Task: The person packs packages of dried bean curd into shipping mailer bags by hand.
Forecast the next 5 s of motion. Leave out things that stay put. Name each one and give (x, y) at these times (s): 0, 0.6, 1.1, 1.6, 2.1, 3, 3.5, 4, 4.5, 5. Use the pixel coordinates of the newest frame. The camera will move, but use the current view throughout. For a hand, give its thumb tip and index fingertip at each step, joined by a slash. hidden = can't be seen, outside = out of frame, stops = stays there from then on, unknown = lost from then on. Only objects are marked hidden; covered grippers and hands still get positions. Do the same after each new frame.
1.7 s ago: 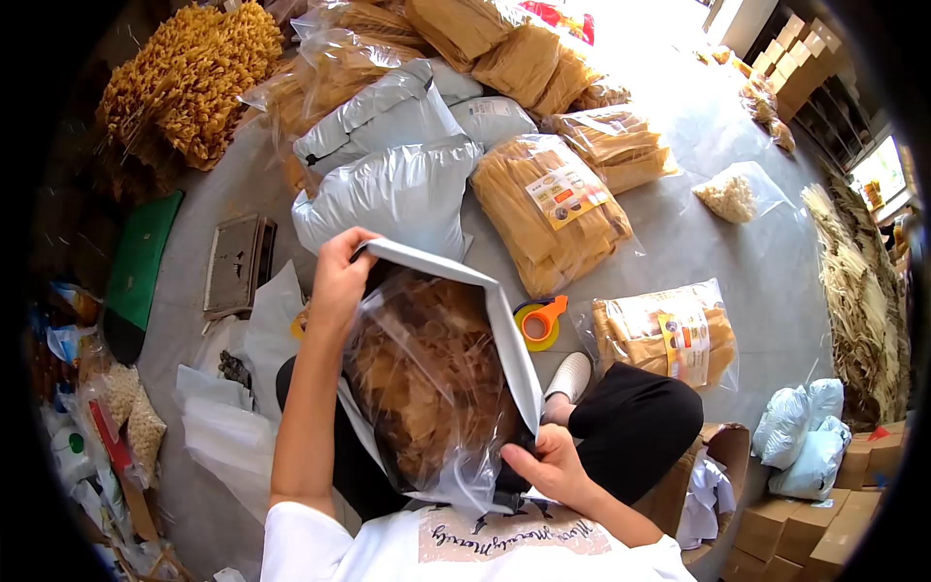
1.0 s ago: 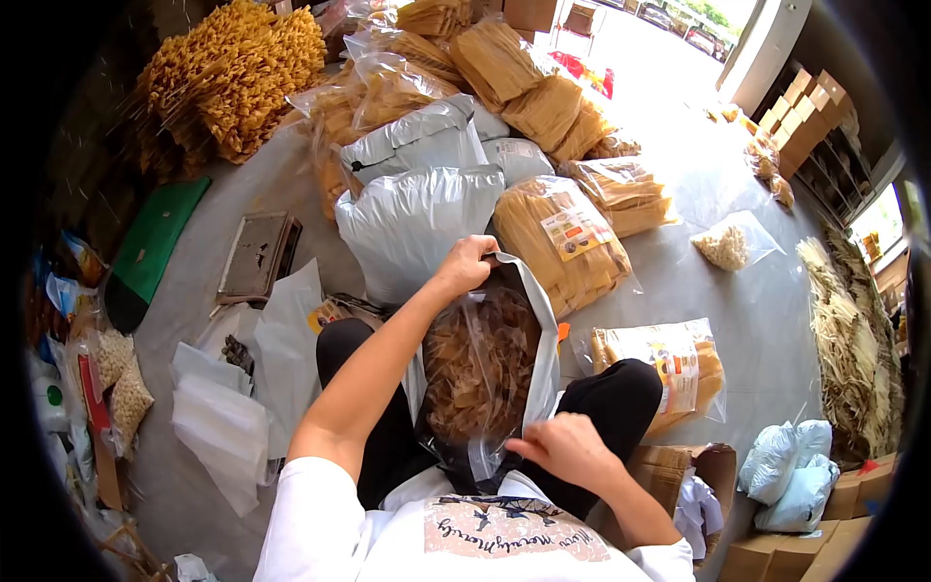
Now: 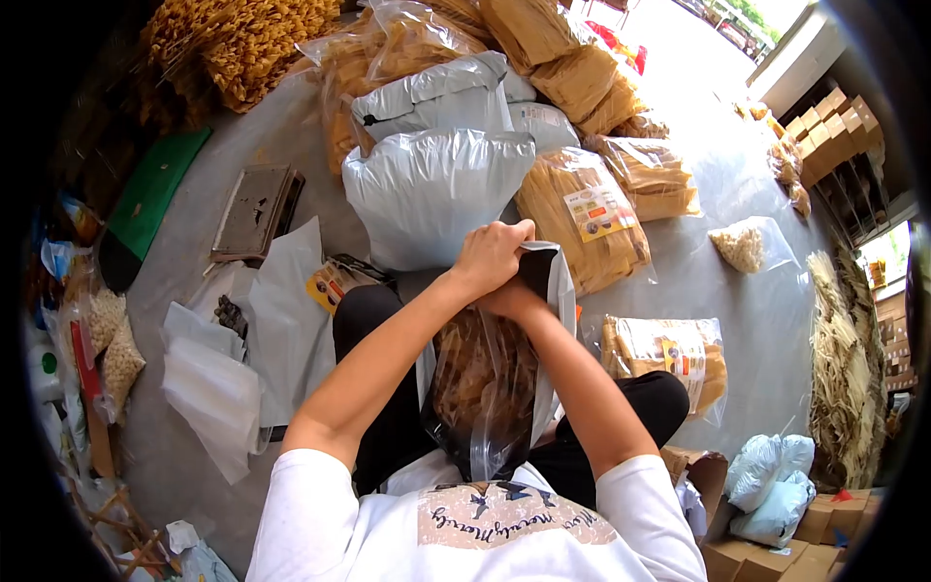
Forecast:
clear package of brown dried bean curd: (483, 381) (494, 365) (492, 355) (489, 358) (482, 355) (482, 347) (482, 347) (480, 348) (478, 353) (477, 356)
left hand: (513, 247)/(522, 242) (487, 458)/(509, 442) (516, 441)/(513, 441) (508, 460)/(506, 456) (488, 386)/(492, 392) (483, 363)/(489, 370) (479, 370)/(479, 375) (423, 386)/(413, 333) (394, 364)/(368, 339) (429, 346)/(421, 346)
right hand: (462, 285)/(461, 255) (533, 476)/(536, 461) (533, 483)/(526, 472) (520, 480)/(516, 474) (498, 367)/(505, 357) (495, 370)/(494, 368) (501, 366)/(503, 366) (481, 379)/(479, 365) (411, 440)/(397, 396) (460, 393)/(462, 351)

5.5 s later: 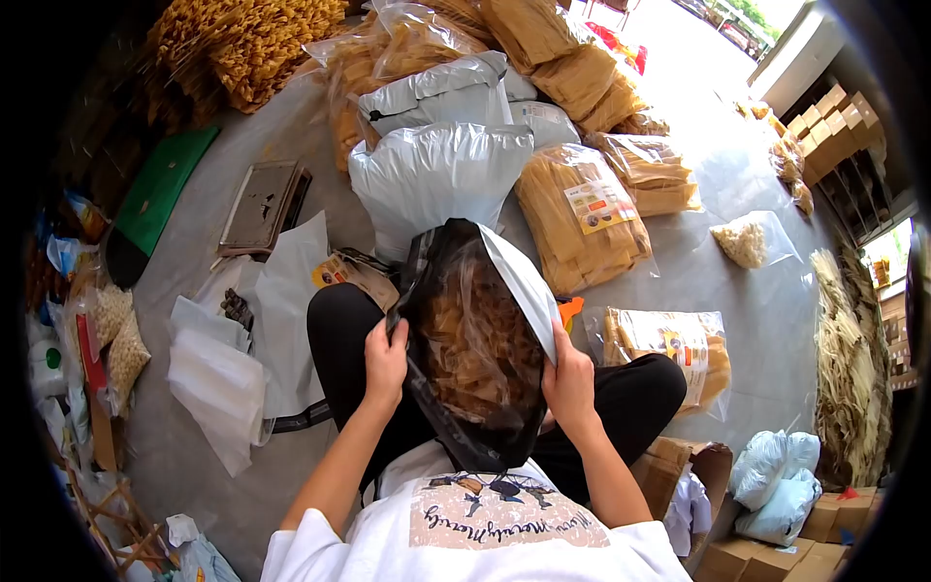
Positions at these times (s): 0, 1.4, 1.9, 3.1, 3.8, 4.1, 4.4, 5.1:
gray plastic mailer bag: (476, 338) (473, 301) (472, 307) (484, 289) (478, 289) (478, 292) (475, 292) (470, 294)
clear package of brown dried bean curd: (477, 338) (491, 324) (489, 308) hidden hidden hidden hidden hidden
left hand: (406, 318)/(410, 327) (519, 257)/(516, 253) (423, 233)/(393, 197) (510, 291)/(492, 306) (516, 307)/(511, 311) (507, 313)/(507, 313) (508, 320)/(508, 317) (501, 320)/(500, 323)
right hand: (551, 354)/(558, 317) (546, 226)/(541, 218) (586, 301)/(589, 273) (450, 323)/(458, 293) (438, 367)/(443, 348) (459, 366)/(454, 349) (493, 384)/(485, 376) (494, 226)/(483, 219)

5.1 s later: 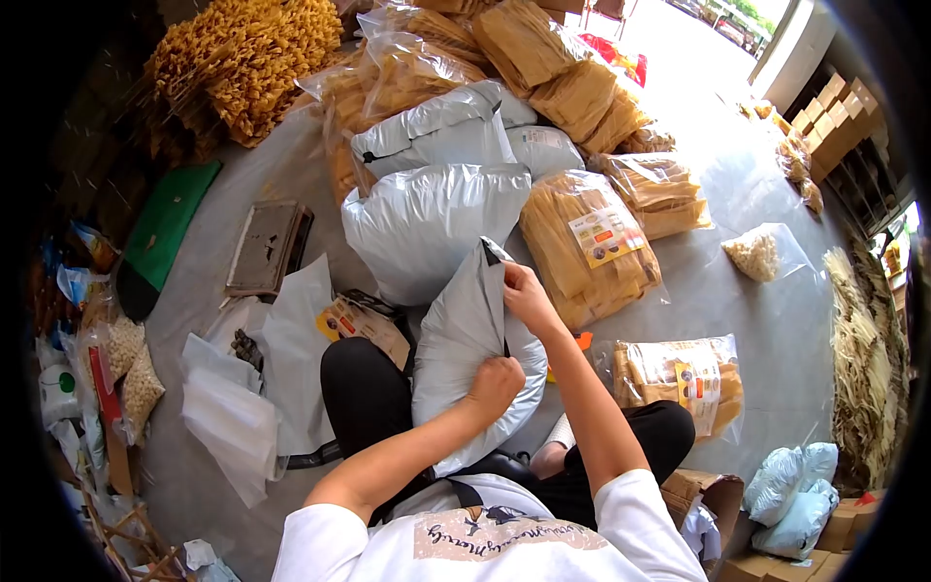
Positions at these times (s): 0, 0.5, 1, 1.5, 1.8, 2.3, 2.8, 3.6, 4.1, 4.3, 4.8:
right hand: (491, 281)/(479, 273) (534, 262)/(541, 262) (534, 253)/(537, 243) (520, 260)/(516, 252) (525, 255)/(523, 253) (573, 252)/(562, 256) (519, 246)/(518, 253) (539, 244)/(527, 251) (593, 294)/(586, 292) (553, 321)/(565, 319) (550, 291)/(554, 305)

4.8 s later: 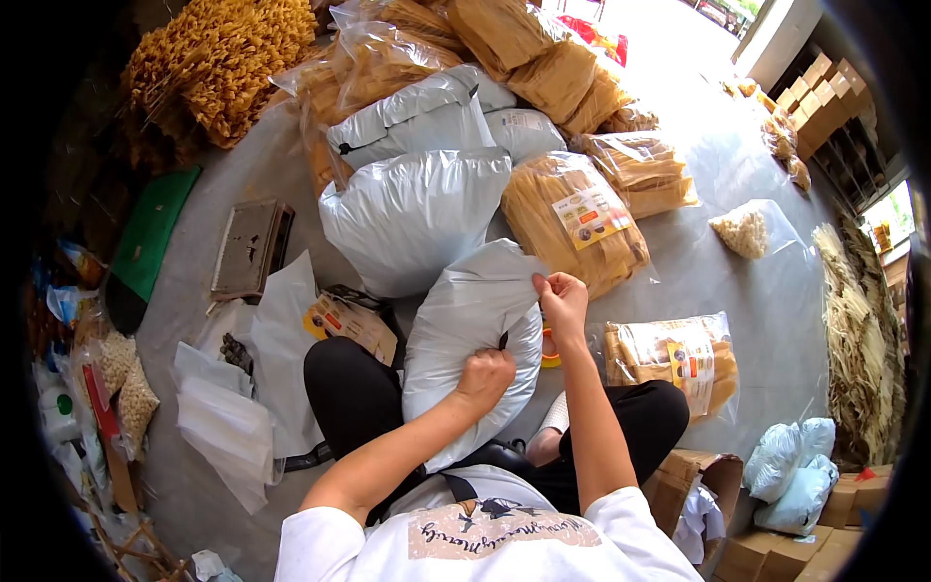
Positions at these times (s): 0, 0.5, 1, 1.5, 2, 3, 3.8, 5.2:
gray plastic mailer bag: (470, 346) (463, 343) (468, 351) (469, 356) (466, 342) (457, 347) (459, 346) (549, 369)
left hand: (496, 364)/(496, 366) (490, 359)/(489, 361) (452, 405)/(450, 385) (421, 404)/(409, 393) (459, 435)/(453, 433) (462, 440)/(467, 431) (472, 428)/(472, 427) (555, 394)/(564, 405)
right hand: (536, 276)/(541, 290) (502, 272)/(513, 284) (512, 408)/(514, 376) (452, 448)/(454, 410) (424, 441)/(427, 408) (497, 363)/(499, 348) (615, 384)/(628, 353) (559, 436)/(569, 401)

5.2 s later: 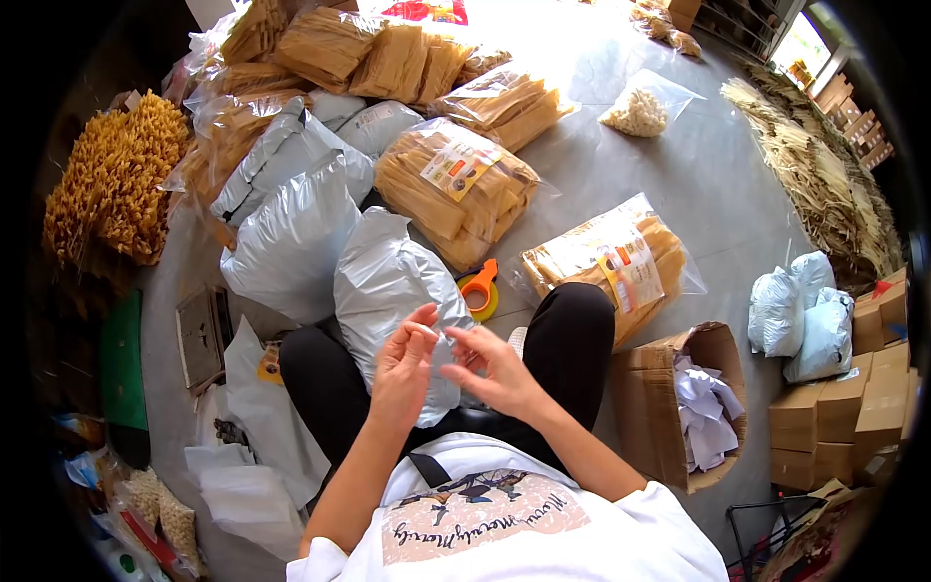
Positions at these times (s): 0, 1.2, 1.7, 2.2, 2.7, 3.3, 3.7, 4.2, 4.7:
gray plastic mailer bag: (396, 308) (408, 311) (395, 320) (381, 355) (388, 314) (360, 342) (354, 299) (296, 335) (296, 335)
left hand: (413, 329)/(429, 336) (414, 336)/(379, 285) (364, 324)/(343, 321) (378, 386)/(390, 383) (383, 351)/(396, 360) (278, 331)/(285, 330) (332, 290)/(301, 267) (414, 285)/(417, 270) (535, 331)/(539, 328)
right hand: (446, 369)/(446, 333) (676, 323)/(676, 308) (406, 318)/(406, 279) (385, 319)/(381, 294) (448, 294)/(468, 292) (418, 290)/(423, 283) (428, 247)/(447, 213) (599, 332)/(629, 322) (692, 277)/(705, 256)

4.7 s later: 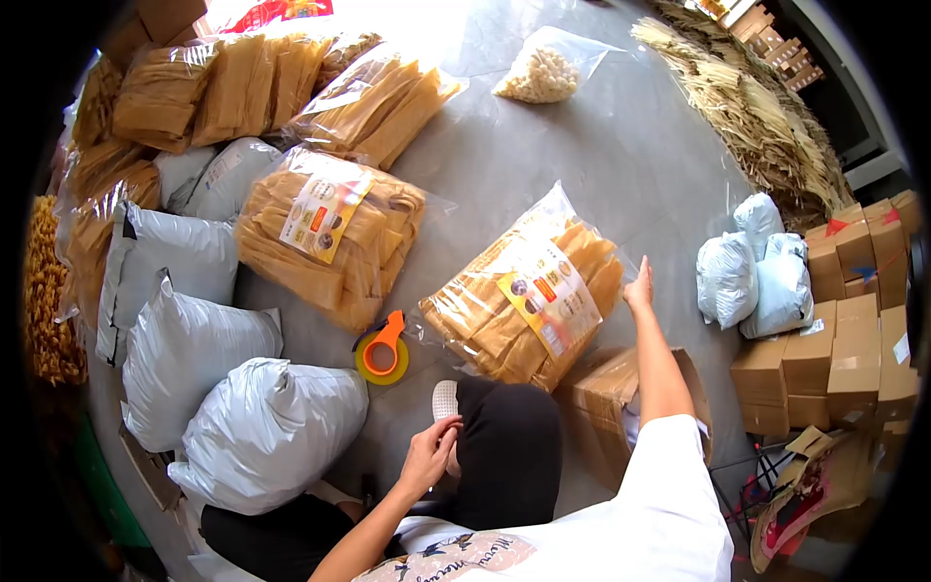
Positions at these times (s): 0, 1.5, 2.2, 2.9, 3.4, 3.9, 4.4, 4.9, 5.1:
labeled clear package of yellow dried bean curd: (527, 295) outside outside outside (246, 579) outside outside stops
gray plastic mailer bag: (212, 529) (212, 529) (212, 529) (254, 513) (254, 505) (199, 549) hidden hidden (162, 560)
left hand: (453, 431)/(458, 421) outside/(265, 510) outside/(216, 576) (312, 534)/(312, 525) (300, 524)/(304, 522) outside unknown

